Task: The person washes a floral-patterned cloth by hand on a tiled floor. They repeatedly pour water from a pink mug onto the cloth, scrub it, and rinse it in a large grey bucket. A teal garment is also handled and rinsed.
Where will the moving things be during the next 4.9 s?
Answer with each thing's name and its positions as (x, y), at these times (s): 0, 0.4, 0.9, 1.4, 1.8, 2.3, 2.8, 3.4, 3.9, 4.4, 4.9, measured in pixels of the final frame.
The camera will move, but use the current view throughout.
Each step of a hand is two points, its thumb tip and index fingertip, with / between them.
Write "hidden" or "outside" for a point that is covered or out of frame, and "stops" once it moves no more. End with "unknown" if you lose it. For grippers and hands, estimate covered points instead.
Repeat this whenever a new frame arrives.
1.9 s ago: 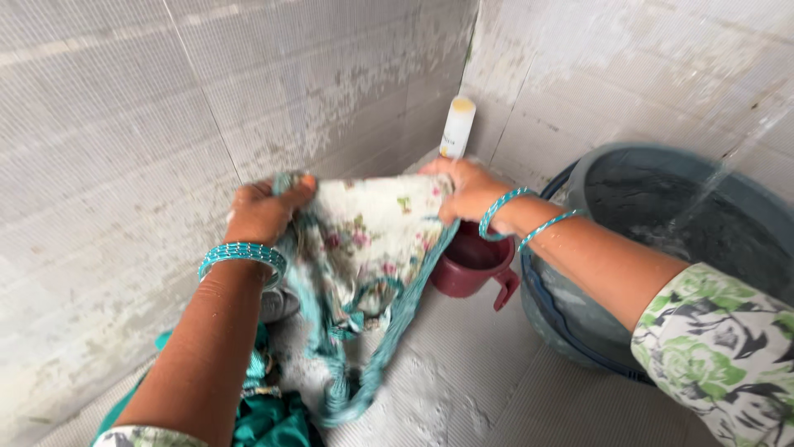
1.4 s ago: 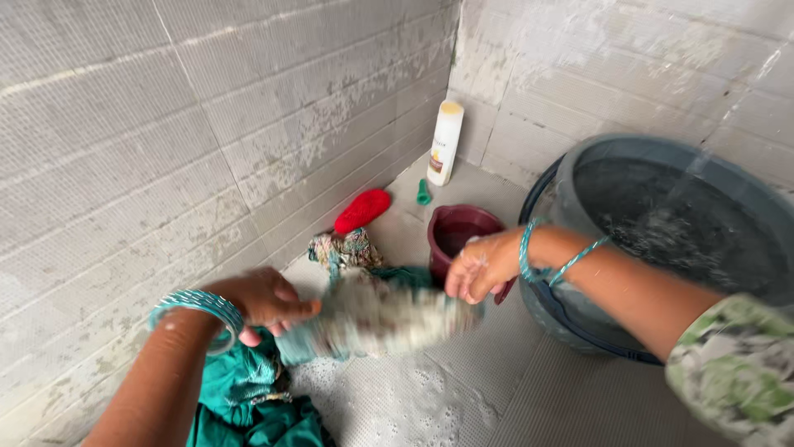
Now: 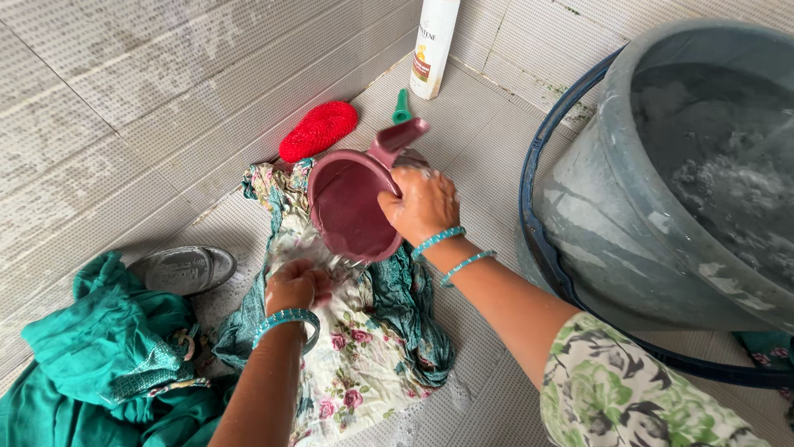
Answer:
floral cloth with teal trim: (354, 320) (354, 320) (354, 320) (354, 320) (354, 320) (354, 320) (317, 294) (301, 256) (302, 251) (307, 284) (315, 298)
dark pink plastic mug: (360, 202) (374, 179) (360, 168) (359, 176) (313, 145) (429, 148) stops
left hand: (307, 274)/(314, 261) (322, 260)/(317, 270) (350, 237)/(345, 236) (330, 248)/(340, 258) (330, 250)/(321, 240) (313, 284)/(307, 270) (341, 379)/(296, 308) (308, 303)/(288, 282) (270, 233)/(269, 243) (279, 285)/(244, 290) (318, 296)/(313, 296)
right hand: (386, 192)/(401, 192) (410, 160)/(423, 166) (394, 154)/(397, 146) (392, 154)/(394, 144) (343, 153)/(343, 151) (459, 151)/(462, 152) (339, 370)/(325, 294) (320, 282)/(325, 282) (317, 216)/(318, 224) (332, 259)/(351, 239) (331, 289)/(335, 282)

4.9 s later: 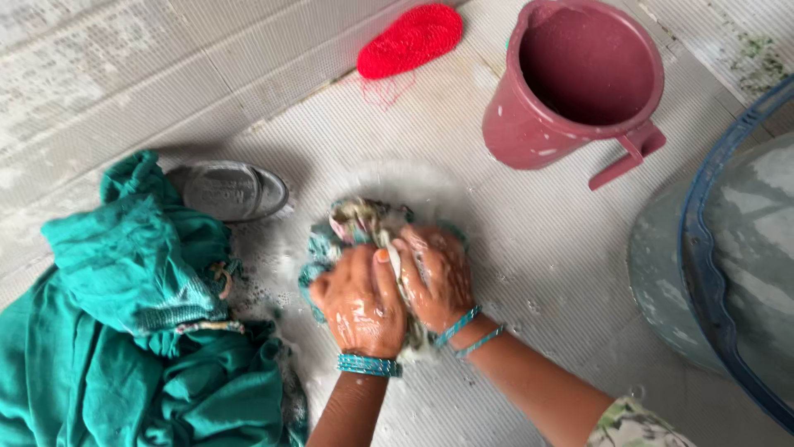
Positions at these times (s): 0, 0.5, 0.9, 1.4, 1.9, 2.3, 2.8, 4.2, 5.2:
floral cloth with teal trim: (378, 255) (382, 269) (392, 298) (407, 318) (388, 332) (384, 318) (398, 328) (378, 278) (389, 345)
left hand: (384, 254)/(374, 250) (376, 245)/(370, 242) (338, 226)/(332, 234) (376, 244)/(356, 247) (418, 334)/(368, 306) (399, 301)/(372, 287) (376, 259)/(372, 268) (333, 202)/(339, 217) (352, 276)/(352, 273)
right hand: (398, 247)/(401, 238) (384, 228)/(377, 235) (410, 206)/(396, 217) (383, 237)/(389, 225) (384, 362)/(393, 297) (390, 333)/(387, 277) (387, 312)/(380, 251) (376, 213)/(380, 214) (358, 277)/(362, 271)

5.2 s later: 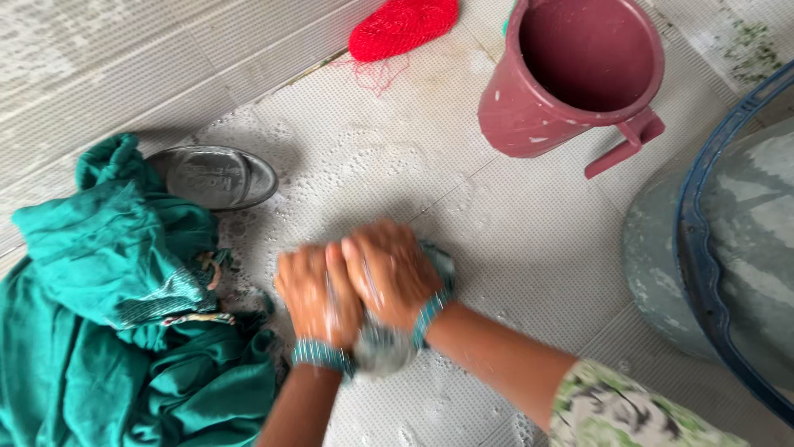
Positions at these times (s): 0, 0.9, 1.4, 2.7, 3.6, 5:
floral cloth with teal trim: (378, 325) (378, 322) (392, 327) (379, 284) (364, 129) (416, 275)
dark pink plastic mug: (572, 75) (572, 75) (572, 75) (572, 75) (572, 75) (568, 57)
left hand: (340, 254)/(340, 252) (339, 241)/(320, 209) (438, 357)/(386, 329) (366, 244)/(342, 245) outside/(255, 95) (397, 200)/(380, 210)
right hand: (346, 255)/(351, 250) (345, 236)/(347, 204) (380, 392)/(401, 319) (397, 334)/(390, 251) (456, 152)/(509, 88) (573, 85)/(574, 95)

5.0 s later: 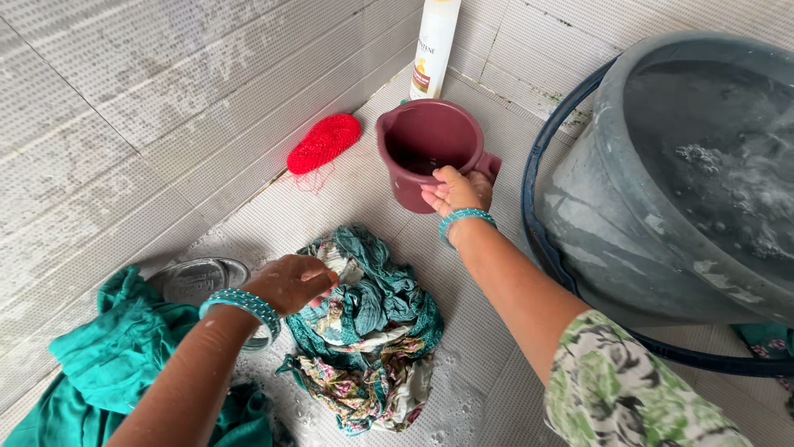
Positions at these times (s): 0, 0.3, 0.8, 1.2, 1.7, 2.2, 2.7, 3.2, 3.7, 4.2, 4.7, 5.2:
dark pink plastic mug: (429, 151) (407, 154) (412, 138) (480, 130) outside outside outside outside (465, 113) (372, 181) (392, 173) (330, 229)
left hand: (336, 276)/(329, 286) (335, 265)/(341, 265) (342, 233)/(356, 249) (384, 217)/(377, 213) (512, 174)/(493, 172) (564, 181)/(548, 182) (556, 181)/(551, 182) (493, 165)/(504, 173) (334, 185)/(344, 211) (309, 231)/(307, 237) (295, 176)/(346, 213) (277, 206)/(267, 208)
right hand: (437, 168)/(443, 172) (416, 177)/(431, 163) (403, 236)/(423, 214) (472, 207)/(513, 187) outside outside outside outside (588, 56)/(612, 67) (418, 130)/(430, 125) (436, 156)/(448, 152) (382, 245)/(382, 237)

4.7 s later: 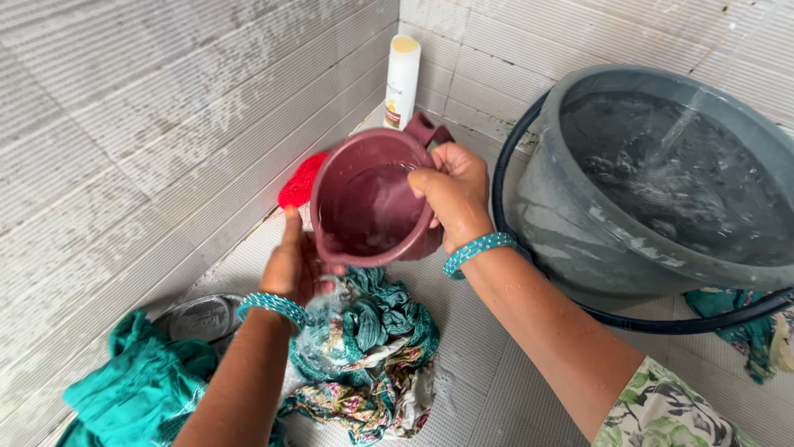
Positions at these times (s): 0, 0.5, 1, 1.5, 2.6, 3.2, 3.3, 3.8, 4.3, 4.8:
floral cloth with teal trim: (366, 354) (366, 354) (366, 354) (366, 354) (366, 354) (356, 345) (332, 329) (326, 331) (321, 334) (375, 314)
dark pink plastic mug: (378, 199) (323, 255) (267, 236) (302, 244) (323, 234) (439, 324) (450, 345) (451, 367) (417, 314) (474, 118)
left hand: (288, 208)/(336, 239) (273, 236)/(265, 238) (212, 212)/(208, 207) (250, 218)/(246, 212) (276, 228)/(266, 231) (358, 309)/(354, 288) (399, 326)/(397, 300) (401, 331)/(390, 295) (354, 343)/(316, 324) (333, 250)/(324, 250)
right hand: (417, 181)/(426, 177) (373, 266)/(372, 259) (332, 293)/(330, 297) (310, 253)/(287, 242) (367, 278)/(355, 215) (424, 305)/(415, 296) (421, 323)/(422, 312) (391, 334)/(414, 315) (399, 254)/(403, 253) (506, 147)/(523, 101)

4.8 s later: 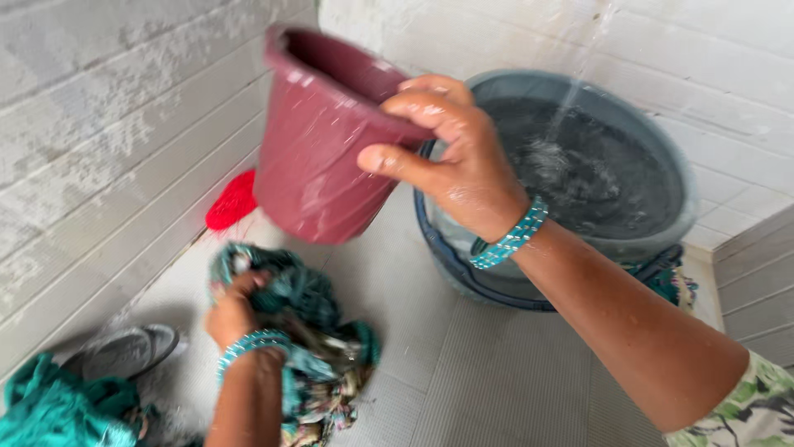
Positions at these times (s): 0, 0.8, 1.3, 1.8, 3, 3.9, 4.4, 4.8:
floral cloth with teal trim: (304, 333) (363, 338) (363, 338) (334, 328) (280, 377) (285, 399) (250, 357) (245, 372)
dark pink plastic mug: (335, 137) (564, 142) (576, 173) (580, 95) (364, 423) (357, 370) (383, 361) (375, 407)
left hand: (258, 275)/(250, 276) (402, 289)/(396, 278) (398, 296)/(393, 284) (383, 402)/(375, 332) (345, 362)/(351, 320) (272, 364)/(260, 364) (304, 336)/(286, 310) (310, 348)/(309, 344)
right hand: (368, 161)/(379, 118) (645, 133)/(620, 134) (611, 155)/(618, 149) (572, 97)/(598, 72) outside/(380, 427) (361, 375)/(361, 363) (364, 360)/(374, 345) (307, 378)/(332, 353)

